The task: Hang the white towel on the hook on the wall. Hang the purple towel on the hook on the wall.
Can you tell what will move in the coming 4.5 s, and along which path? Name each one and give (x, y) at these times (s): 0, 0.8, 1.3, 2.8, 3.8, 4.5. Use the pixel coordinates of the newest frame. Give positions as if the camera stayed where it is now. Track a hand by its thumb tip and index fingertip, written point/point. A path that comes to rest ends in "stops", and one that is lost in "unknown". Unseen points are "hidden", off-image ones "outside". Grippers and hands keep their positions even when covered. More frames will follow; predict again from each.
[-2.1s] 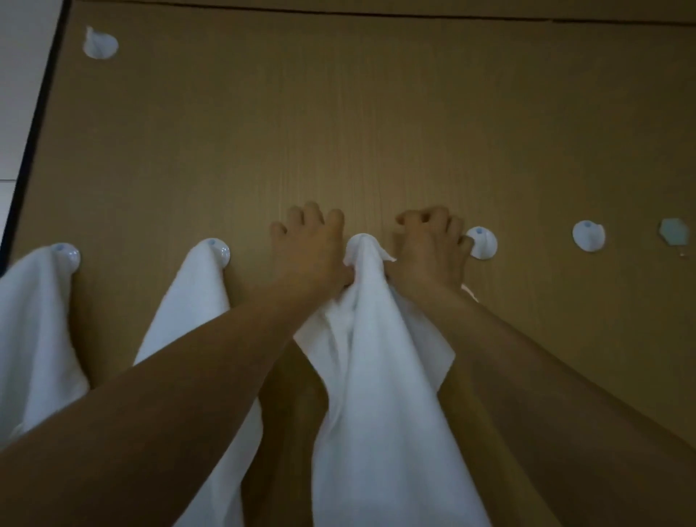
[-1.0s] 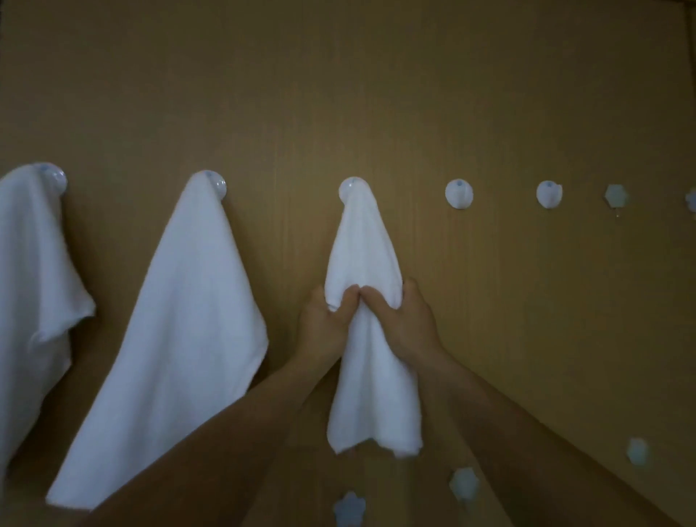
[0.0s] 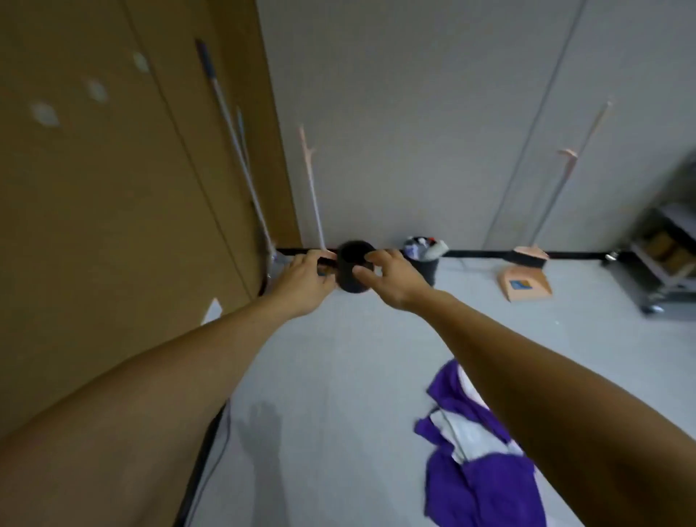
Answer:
purple towel: (489, 494) (489, 494) (481, 492) (528, 305) (465, 269) (414, 294)
left hand: (333, 274)/(320, 260) (500, 464)/(491, 450) (462, 480)/(457, 470) (554, 279)/(551, 277) (389, 163)/(407, 137) (393, 195)/(381, 235)
right hand: (352, 268)/(365, 261) (543, 491)/(549, 492) (482, 498)/(489, 505) (529, 321)/(531, 304) (481, 251)/(457, 260) (398, 165)/(396, 185)

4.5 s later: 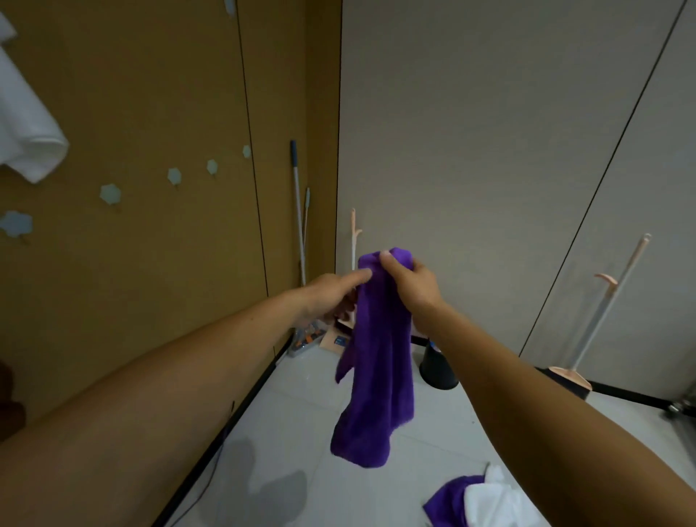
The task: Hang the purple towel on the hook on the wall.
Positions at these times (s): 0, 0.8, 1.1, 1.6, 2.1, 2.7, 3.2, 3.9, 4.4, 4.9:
purple towel: (378, 353) (357, 333) (348, 338) (331, 343) (339, 346) (320, 346) (249, 298) (84, 316) (63, 307) (75, 314)
left hand: (373, 271)/(364, 300) (308, 242)/(315, 249) (284, 256)/(283, 261) (242, 260)/(247, 254) (237, 263)/(244, 252) (234, 299)/(240, 289) (170, 261)/(164, 269) (14, 246)/(9, 253) outside (38, 293)/outside
right hand: (381, 251)/(381, 266) (419, 265)/(411, 267) (428, 265)/(432, 258) (433, 283)/(430, 276) (410, 282)/(411, 284) (373, 290)/(375, 288) (287, 236)/(293, 235) (68, 230)/(82, 240) (44, 240)/(61, 250) (58, 261)/(53, 257)

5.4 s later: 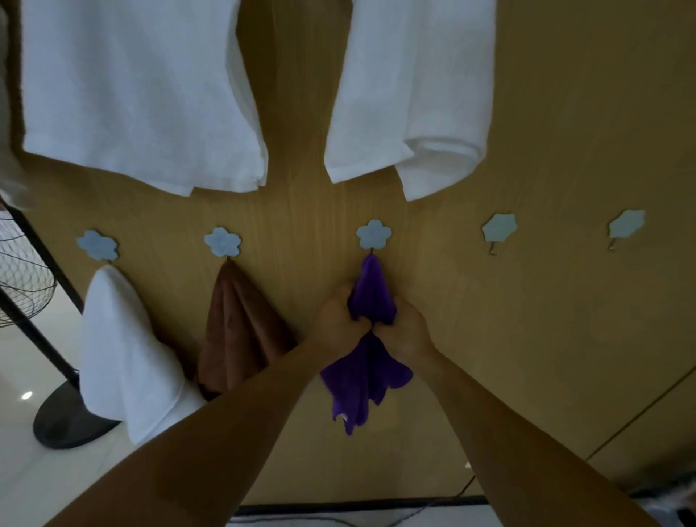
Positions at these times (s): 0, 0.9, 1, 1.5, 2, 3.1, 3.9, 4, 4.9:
left hand: (364, 317)/(361, 286) (348, 441)/(336, 401) (346, 474)/(342, 430) outside unknown
right hand: (377, 326)/(374, 306) (395, 414)/(422, 374) (403, 447)/(437, 409) outside unknown

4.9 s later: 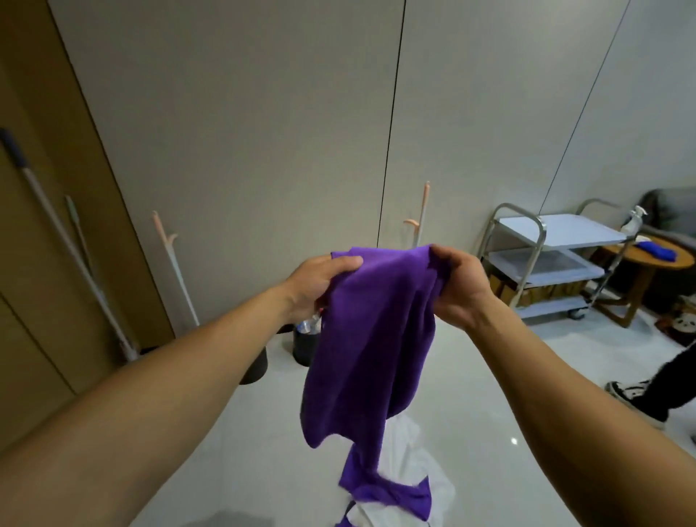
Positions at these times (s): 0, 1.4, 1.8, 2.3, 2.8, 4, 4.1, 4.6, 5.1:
purple towel: (370, 342) (261, 393) (245, 362) (213, 351) (189, 394) outside outside outside outside
left hand: (362, 263)/(367, 267) (160, 314)/(161, 319) (119, 298)/(126, 309) (80, 307)/(84, 306) (15, 364)/(33, 352) outside outside outside outside
right hand: (429, 249)/(414, 254) (308, 320)/(317, 323) (313, 274)/(309, 278) (296, 251)/(297, 244) (259, 283)/(263, 285) outside outside outside outside

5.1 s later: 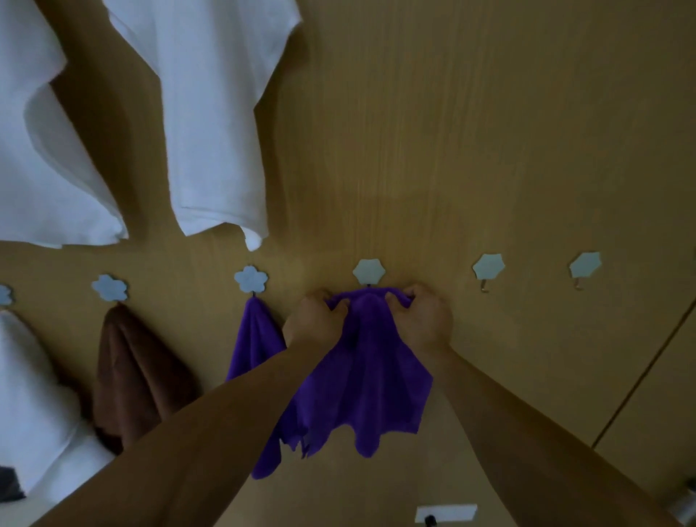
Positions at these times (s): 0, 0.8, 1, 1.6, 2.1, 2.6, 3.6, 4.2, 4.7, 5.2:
purple towel: (367, 369) (367, 383) (367, 382) (372, 384) stops
left hand: (344, 295)/(335, 303) (370, 333)/(363, 292) (367, 334)/(360, 293) (354, 384)/(354, 371) (357, 504)/(359, 471) outside unknown
right hand: (389, 290)/(396, 299) (375, 328)/(370, 296) (379, 332)/(371, 306) (379, 369)/(380, 349) (407, 496)/(436, 472) unknown

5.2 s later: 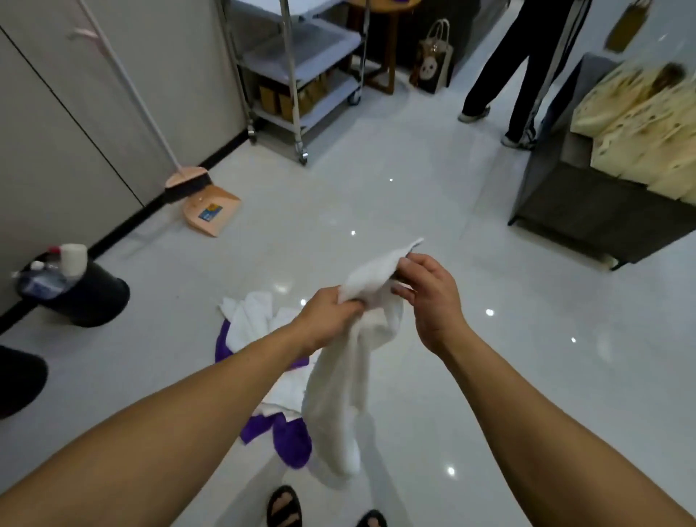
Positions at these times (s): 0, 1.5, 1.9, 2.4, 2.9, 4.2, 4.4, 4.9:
white towel: (348, 359) outside outside hidden hidden hidden hidden hidden
left hand: (360, 308)/(370, 305) (48, 162)/(33, 131) unknown
right hand: (396, 268)/(394, 270) outside outside unknown

